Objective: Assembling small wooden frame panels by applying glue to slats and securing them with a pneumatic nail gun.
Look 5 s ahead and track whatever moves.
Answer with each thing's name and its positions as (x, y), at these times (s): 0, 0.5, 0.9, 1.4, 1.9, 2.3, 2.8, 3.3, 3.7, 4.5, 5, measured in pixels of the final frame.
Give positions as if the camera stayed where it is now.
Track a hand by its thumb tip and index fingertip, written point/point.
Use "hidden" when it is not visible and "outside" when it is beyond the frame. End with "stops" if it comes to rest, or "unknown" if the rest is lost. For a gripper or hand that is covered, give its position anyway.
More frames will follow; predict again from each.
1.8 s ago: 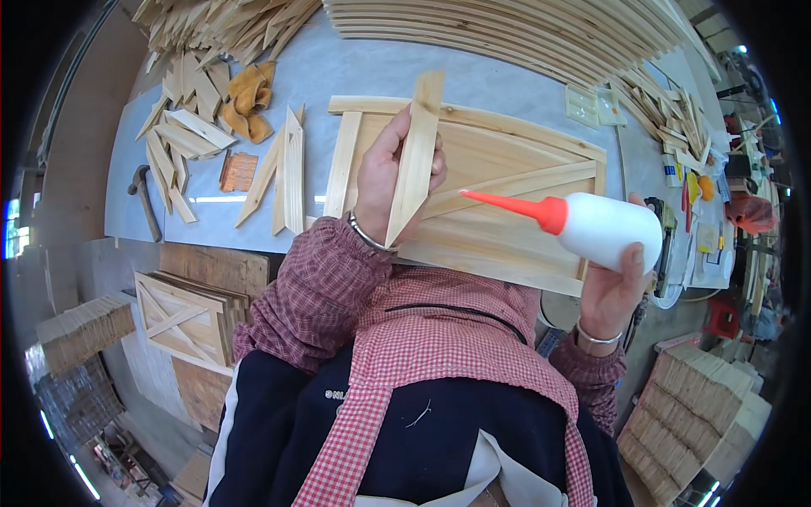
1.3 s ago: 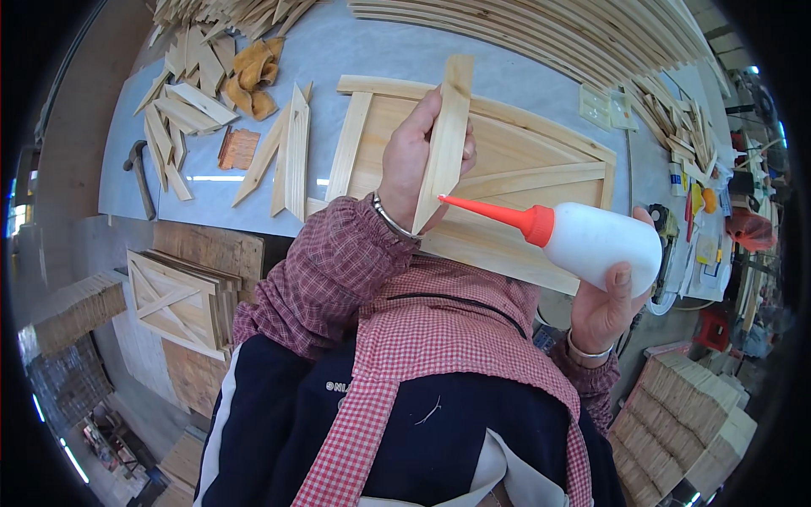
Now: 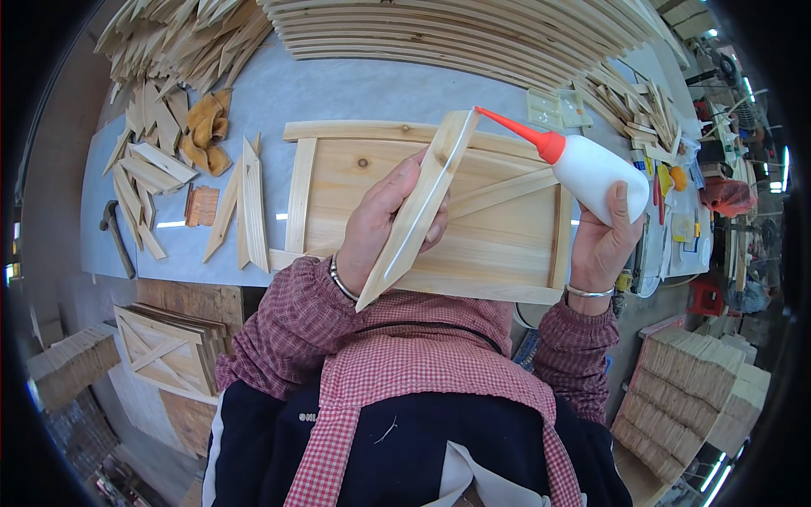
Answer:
white glue bottle with red nozzle: (593, 175) (583, 233) (579, 234) (575, 234) (570, 239) (621, 272) (637, 306) (632, 303) (625, 304) (626, 310) (620, 314)
short mitered wooden slat: (419, 207) (410, 174) (399, 167) (391, 169) (395, 175) (403, 173) stops
short mitered wooden slat: hidden hidden hidden hidden hidden hidden hidden (615, 130) (533, 196) (530, 251) (518, 256)
left hand: (411, 163)/(451, 153) (415, 194)/(444, 168) (396, 183)/(423, 163) (387, 180)/(413, 165) (378, 184)/(408, 167) (491, 154)/(510, 135) (628, 127)/(621, 117) (584, 129)/(578, 139) (506, 235)/(504, 247) (530, 225)/(553, 221) (485, 261)/(498, 251)
right hand: (624, 184)/(625, 164) (614, 237)/(592, 217) unknown

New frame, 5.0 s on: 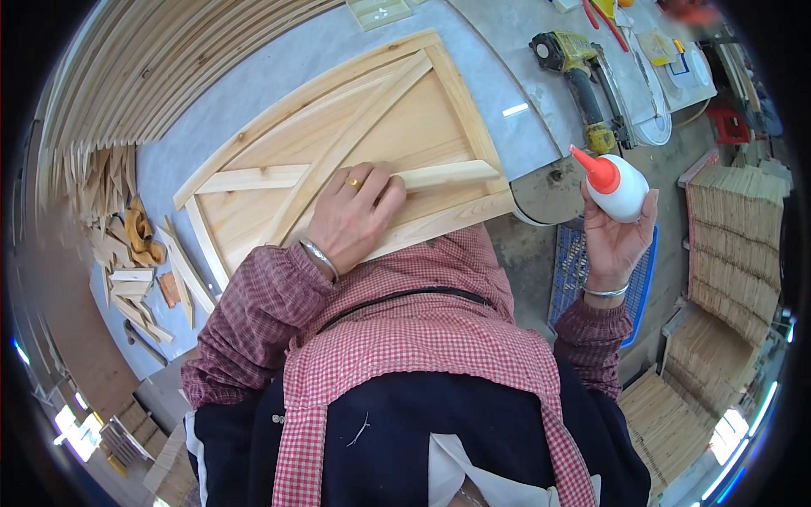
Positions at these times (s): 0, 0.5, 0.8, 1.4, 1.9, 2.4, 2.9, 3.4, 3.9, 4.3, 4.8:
white glue bottle with red nozzle: (615, 185) (613, 178) (727, 225) (595, 198) (556, 201) (564, 176) (583, 113) (564, 34) outside (470, 15) (470, 15)
short mitered wooden slat: (424, 177) (411, 189) (426, 184) (386, 124) (383, 122) (394, 125) (401, 144) (404, 156) (414, 186) (402, 184) (410, 173)
left hand: (386, 206)/(391, 188) (432, 253)/(448, 230) (424, 200)/(424, 168) (365, 86)/(402, 75) (360, 86)/(395, 80) (361, 84)/(409, 75) (370, 101)/(415, 77) (385, 135)/(413, 110) (403, 215)/(421, 169) (403, 207)/(429, 167) (418, 198)/(440, 166)
right hand: (657, 194)/(628, 165) (659, 193)/(629, 156) (741, 230)/(733, 173) (650, 198)/(628, 152) (609, 196)/(595, 147) (614, 172)/(604, 130) (628, 111)/(621, 87) (609, 27)/(586, 22) outside (545, 37)/(543, 33) (503, 173)/(508, 164)

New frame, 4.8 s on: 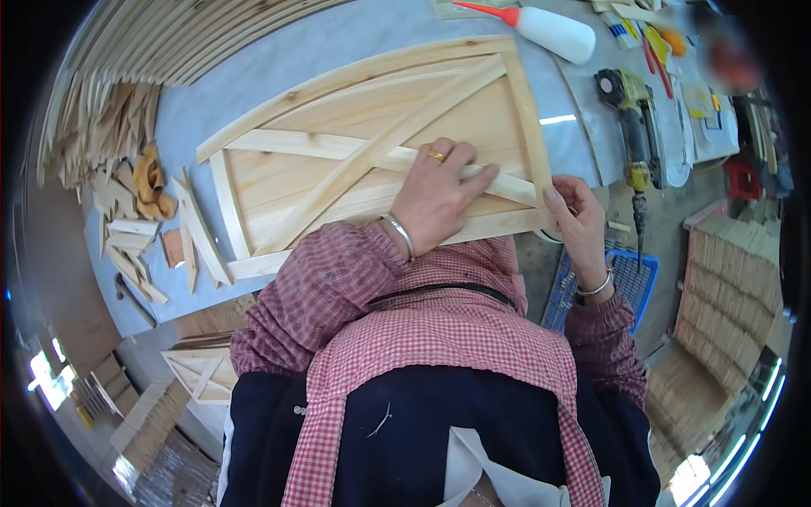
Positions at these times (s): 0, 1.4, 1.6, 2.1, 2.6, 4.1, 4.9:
yellow pneumatic nail gun: (631, 117) (631, 117) (631, 117) (631, 117) (631, 117) (639, 121) (523, 112)
left hand: (465, 197)/(494, 170) (279, 229)/(259, 200) (290, 263)/(263, 235) (295, 273)/(264, 243) (296, 271)/(265, 237) stops
right hand: (548, 189)/(551, 181) (564, 196)/(566, 186) (566, 196)/(568, 187) (568, 192)/(571, 185) (505, 75)/(534, 69) (626, 140)/(632, 144) (503, 156)/(521, 159)

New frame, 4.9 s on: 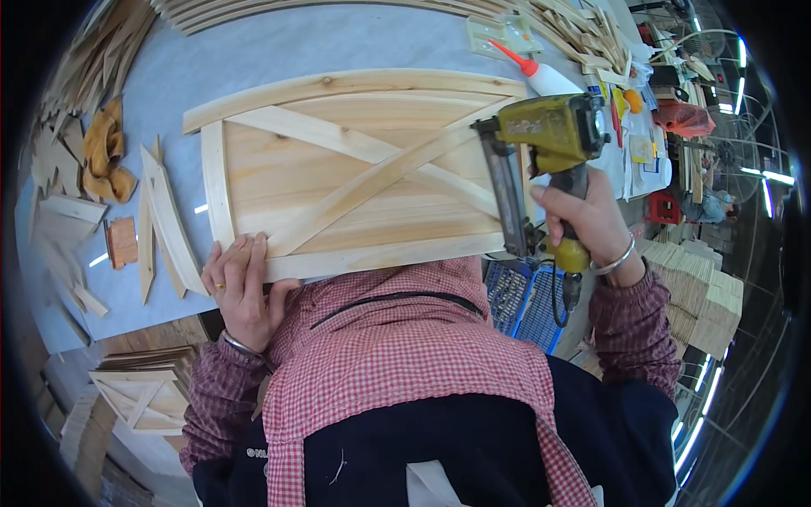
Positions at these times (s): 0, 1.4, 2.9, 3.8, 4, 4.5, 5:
yellow pneumatic nail gun: (551, 158) (558, 219) (571, 261) (510, 178) (490, 162) (477, 154) (476, 160)
left hand: (294, 278)/(260, 235) (307, 266)/(277, 222) (394, 180)/(400, 144) (284, 136)/(272, 90) (264, 128)/(252, 84) stops
right hand: (535, 189)/(541, 193) (535, 263)/(539, 260) (552, 288)/(553, 269) (498, 233)/(493, 204) (484, 215)/(477, 188) (470, 214)/(466, 189) (470, 214)/(476, 205)

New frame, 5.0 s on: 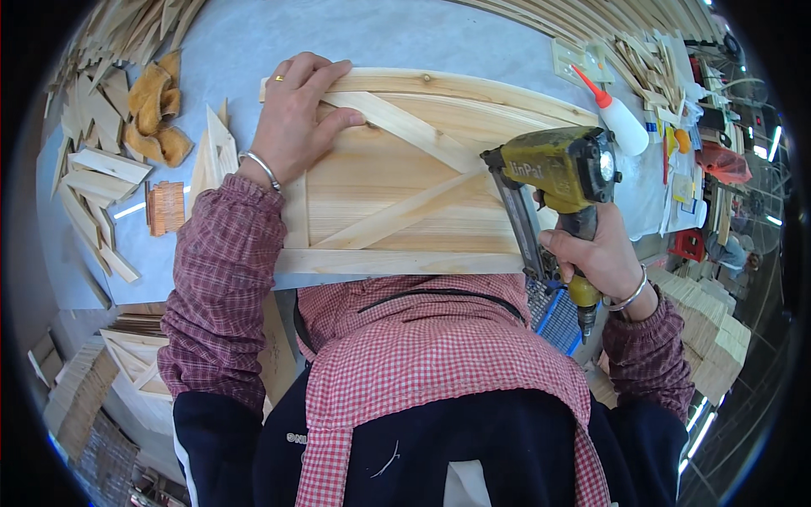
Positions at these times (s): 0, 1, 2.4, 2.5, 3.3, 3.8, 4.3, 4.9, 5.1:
arched wooden frame panel: (437, 172) (437, 172) (437, 172) (437, 172) (468, 179) (317, 289) (170, 434) (145, 380) (149, 386)
yellow pneumatic nail gun: (560, 188) (569, 191) (472, 83) (591, 118) (643, 185) (637, 166) (643, 177) (650, 192) (650, 192)
left hand: (354, 114)/(348, 65) (442, 210)/(445, 135) (353, 113)/(334, 67) (354, 112)/(337, 65) (398, 95)/(393, 71) (151, 405)/(132, 404) (200, 439)/(209, 441) (181, 385)/(190, 388) (175, 382)/(178, 380)
right hand: (547, 237)/(551, 228) (553, 243)/(559, 236) (488, 154)/(499, 147) (578, 178)/(588, 177) (629, 195)/(652, 188) (632, 180)/(654, 175) (635, 153)/(647, 133) (666, 121)/(670, 100) unknown

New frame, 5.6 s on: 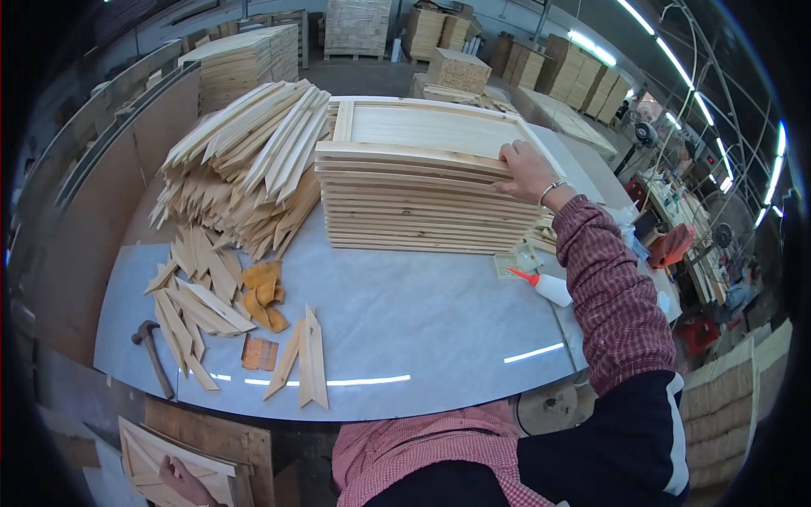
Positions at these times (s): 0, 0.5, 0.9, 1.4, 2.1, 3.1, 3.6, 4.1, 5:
white glue bottle with red nozzle: (551, 289) (551, 289) (551, 289) (551, 289) (554, 290) (602, 266) (598, 297) (619, 331) hidden
arched wooden frame panel: (431, 131) (460, 228) (438, 370) (443, 356) (453, 355) stops
long pointed wooden slat: hidden hidden hidden hidden (280, 138) (220, 149) (383, 244) (539, 257) (558, 259)
left hand: (170, 458)/(165, 455) (240, 401)/(238, 386) (308, 379)/(316, 374) (370, 380)/(360, 367) (274, 180)/(265, 172) (219, 208)/(225, 199) (364, 268)/(397, 255) (512, 302)/(521, 288) (519, 321)/(523, 291)
right hand: (500, 186)/(504, 158) (551, 303)/(535, 280) (508, 419)/(493, 404) (490, 409)/(485, 378) (562, 300)/(568, 280) (607, 272)/(609, 264) (624, 296)/(608, 282) (643, 331)/(631, 310) unknown

